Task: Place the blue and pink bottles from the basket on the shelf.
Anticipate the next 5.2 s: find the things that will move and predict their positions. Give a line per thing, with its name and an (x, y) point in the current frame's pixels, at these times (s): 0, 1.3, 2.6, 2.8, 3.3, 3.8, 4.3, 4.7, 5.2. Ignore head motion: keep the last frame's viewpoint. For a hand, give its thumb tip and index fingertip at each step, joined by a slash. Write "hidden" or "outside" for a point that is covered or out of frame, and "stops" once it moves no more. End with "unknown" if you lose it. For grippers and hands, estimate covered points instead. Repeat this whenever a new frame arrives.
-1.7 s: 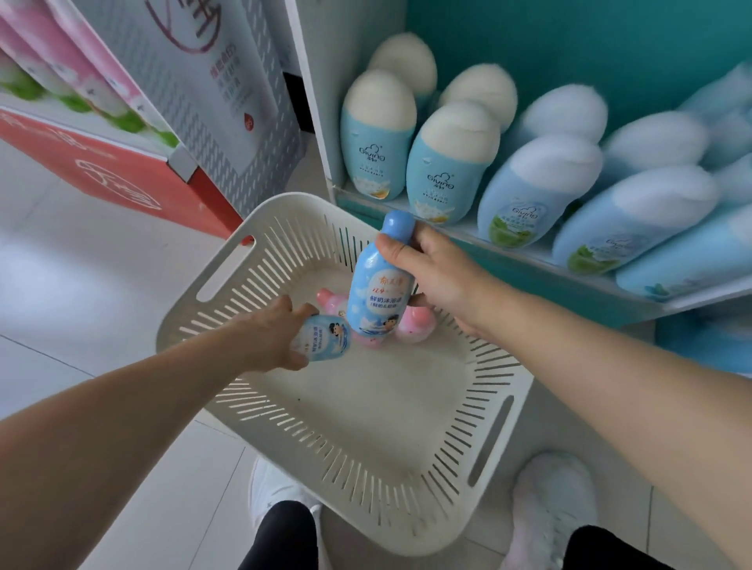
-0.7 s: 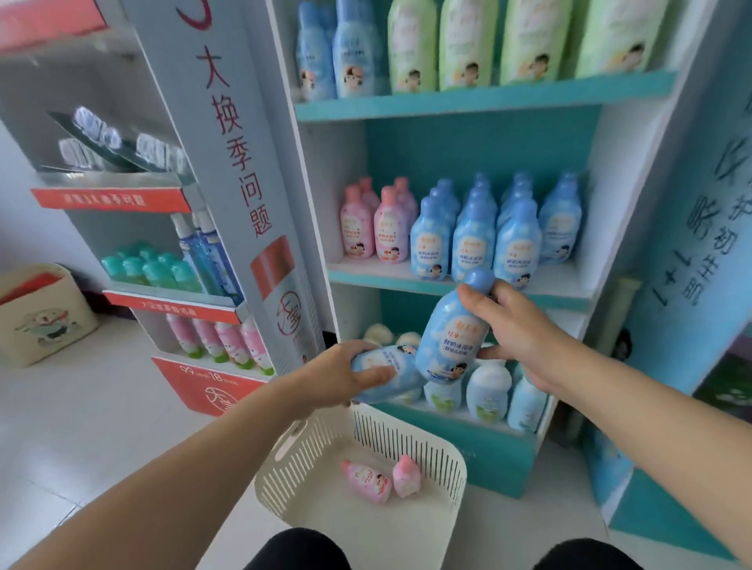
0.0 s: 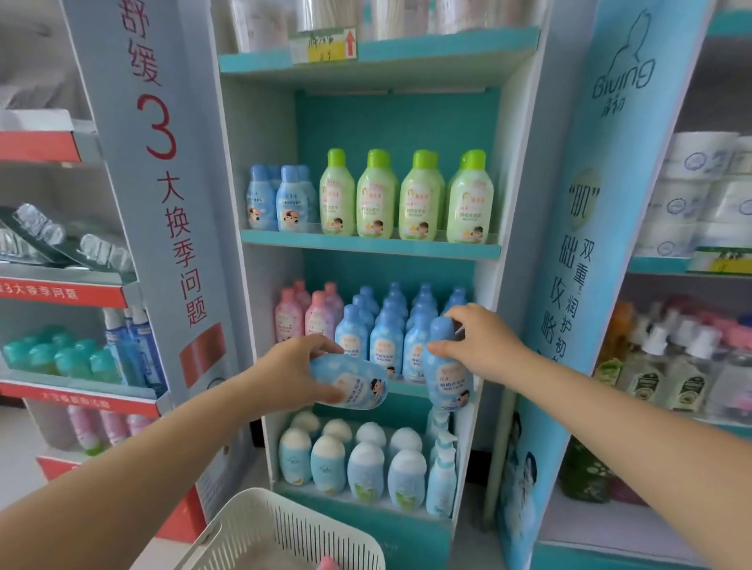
blue baby wash bottle: (447, 368) (451, 342) (457, 320) stops
blue baby wash bottle: (349, 381) (394, 351) (416, 347) (432, 342) (461, 346) (461, 356) stops
left hand: (345, 395)/(344, 354) (399, 355)/(392, 320) (422, 353)/(419, 321) (437, 344)/(434, 312) (464, 348)/(473, 324) (461, 353)/(473, 331) (465, 346)/(470, 313) (469, 326)/(456, 326) (464, 326)/(451, 329)
right hand: (425, 344)/(443, 334) (452, 311)/(455, 298) (467, 345)/(453, 295) (474, 344)/(467, 302) (483, 354)/(479, 319) (482, 358)/(476, 326) (481, 358)/(475, 330) (475, 363)/(467, 334) (472, 366)/(467, 337)

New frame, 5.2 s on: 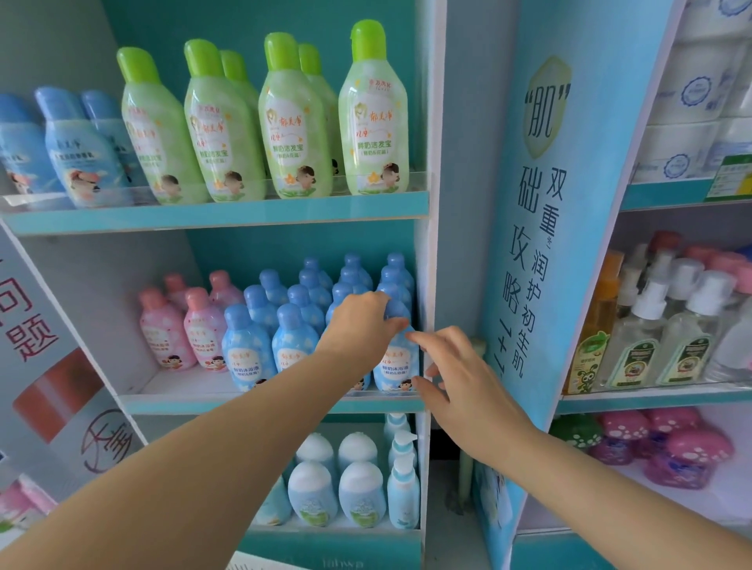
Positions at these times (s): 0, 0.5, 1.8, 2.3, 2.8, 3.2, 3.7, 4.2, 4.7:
pink baby lotion bottle: hidden outside outside outside outside outside (148, 565) (133, 389) (194, 345)
left hand: (400, 313)/(382, 321) (263, 403)/(274, 393) outside/(166, 567) outside outside outside outside/(152, 545) (50, 532)/(47, 500) (72, 512)/(71, 478)
right hand: (412, 375)/(401, 333) (354, 416)/(335, 374) outside outside outside (183, 554)/(178, 540) (105, 550)/(101, 519) (102, 355)/(101, 337) (170, 305)/(179, 298)

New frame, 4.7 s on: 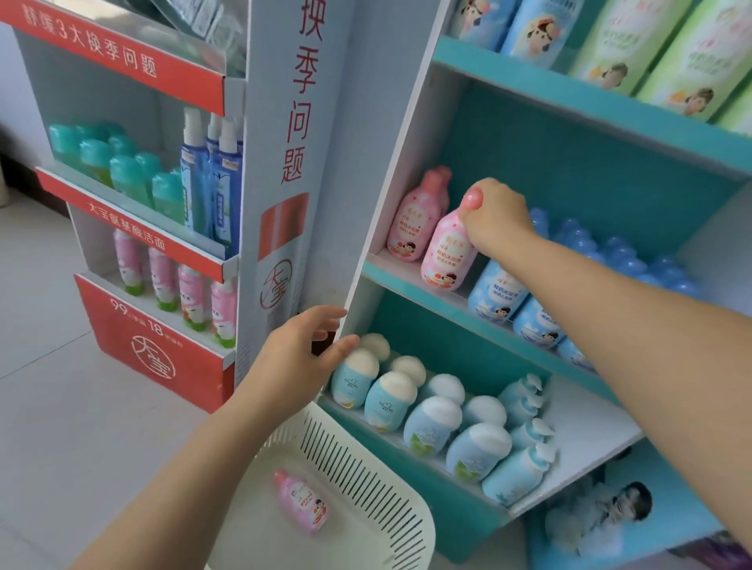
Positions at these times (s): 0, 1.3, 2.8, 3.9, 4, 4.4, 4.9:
pink baby lotion bottle: (302, 502) (296, 498) (300, 449) (443, 254) (443, 245) (430, 232) (428, 208)
left hand: (356, 334)/(347, 305) (277, 432)/(277, 409) (295, 425)/(281, 426) (487, 265)/(446, 222) (477, 264)/(449, 203) (459, 256)/(435, 199) (420, 231)/(408, 199)
right hand: (476, 196)/(471, 194) (297, 469)/(311, 461) (295, 480)/(312, 419) (451, 303)/(481, 234) (476, 281)/(494, 205) (435, 197)/(436, 177) (428, 175)/(434, 174)

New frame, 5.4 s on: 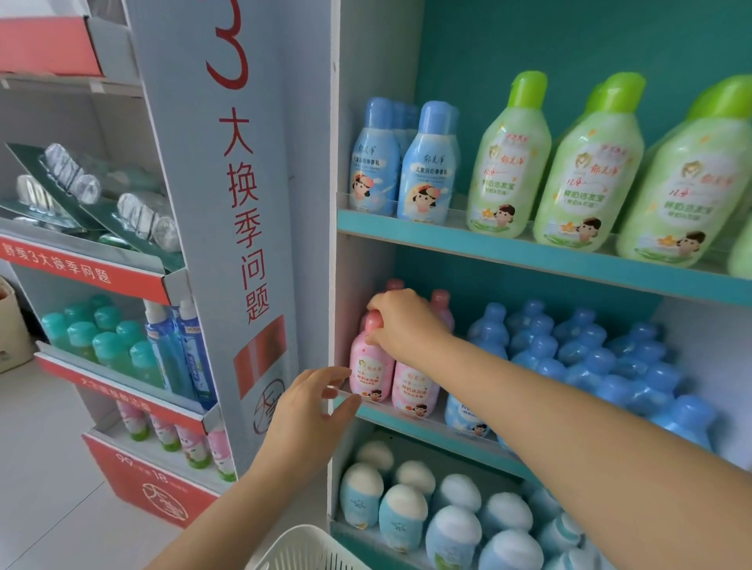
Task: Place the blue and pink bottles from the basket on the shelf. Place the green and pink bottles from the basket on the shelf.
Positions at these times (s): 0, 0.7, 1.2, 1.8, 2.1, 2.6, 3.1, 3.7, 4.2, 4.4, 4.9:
left hand: (356, 389)/(352, 363) (572, 528)/(567, 501) outside outside outside outside outside outside outside outside outside
right hand: (373, 325)/(373, 317) (747, 533)/(727, 478) unknown

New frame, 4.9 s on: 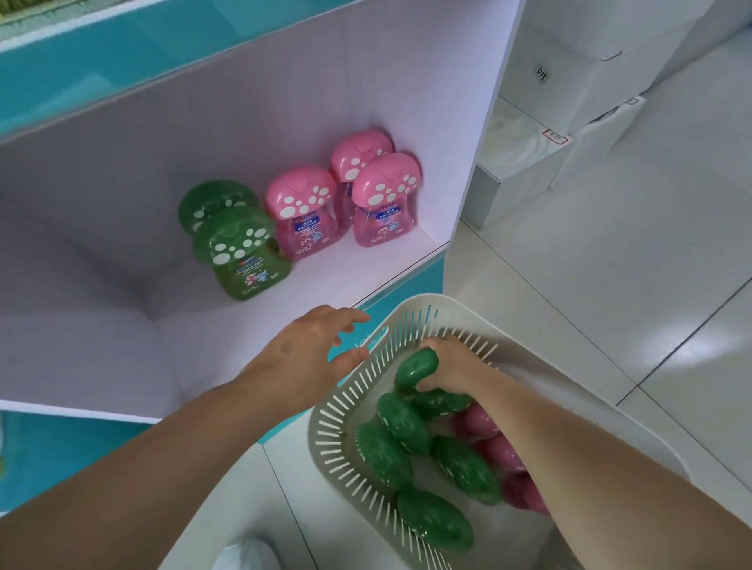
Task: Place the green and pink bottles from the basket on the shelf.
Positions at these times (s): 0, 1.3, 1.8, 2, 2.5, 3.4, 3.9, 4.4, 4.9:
green mushroom-cap bottle: (417, 369) (292, 323) (229, 286) (212, 310) (204, 318) (180, 284) (190, 274) (143, 284) (143, 284)
left hand: (369, 346)/(373, 311) (301, 333)/(277, 254) (222, 287)/(198, 233) (202, 310)/(182, 267) (195, 313)/(168, 269) (145, 288)/(135, 249) (183, 269)/(158, 246) (362, 362)/(360, 333) (385, 377)/(389, 345)
right hand: (416, 391)/(417, 346) (284, 335)/(308, 225) (310, 266)/(318, 224) (300, 265)/(302, 226) (284, 283)/(285, 247) (293, 289)/(293, 257) (349, 323)/(342, 297) (411, 411)/(397, 365) (453, 405)/(428, 368)

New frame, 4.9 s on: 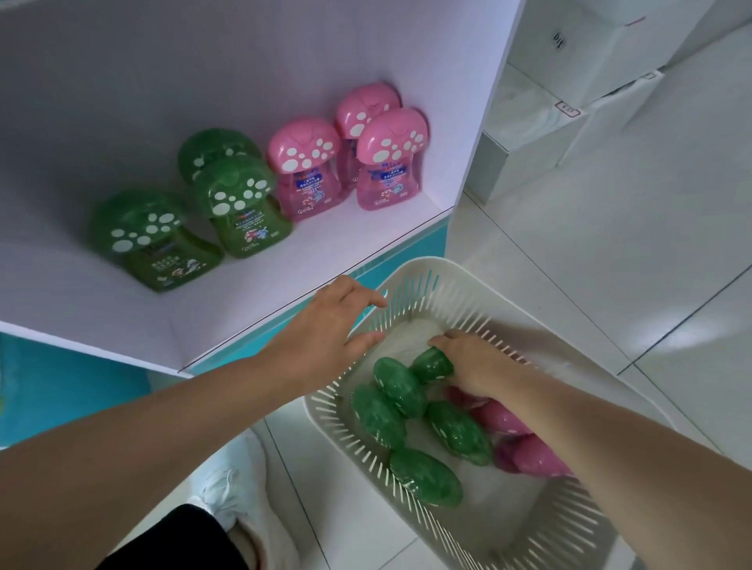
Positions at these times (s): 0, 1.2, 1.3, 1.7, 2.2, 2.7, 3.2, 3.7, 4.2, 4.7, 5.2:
green mushroom-cap bottle: (432, 365) (384, 278) (361, 272) (231, 255) (192, 273) (202, 269) (165, 267) stops
green mushroom-cap bottle: (399, 387) (399, 387) (399, 387) (399, 387) (399, 387) (399, 387) (399, 387) (414, 396) (414, 391) (414, 314) (296, 257)
left hand: (384, 333)/(389, 302) (392, 299)/(389, 227) (366, 287)/(367, 214) (229, 275)/(206, 204) (168, 283)/(156, 220) (177, 284)/(167, 208) (370, 369)/(390, 301) (426, 413)/(431, 360) (418, 411)/(420, 365) (433, 332)/(418, 287) (298, 259)/(284, 192)
right hand: (450, 371)/(426, 335) (371, 288)/(362, 185) (343, 283)/(345, 155) (256, 258)/(266, 142) (271, 263)/(277, 170) (316, 292)/(319, 206) (402, 343)/(394, 269) (485, 366)/(476, 301) (468, 367)/(460, 303) (419, 342)/(416, 293) (305, 245)/(308, 236)

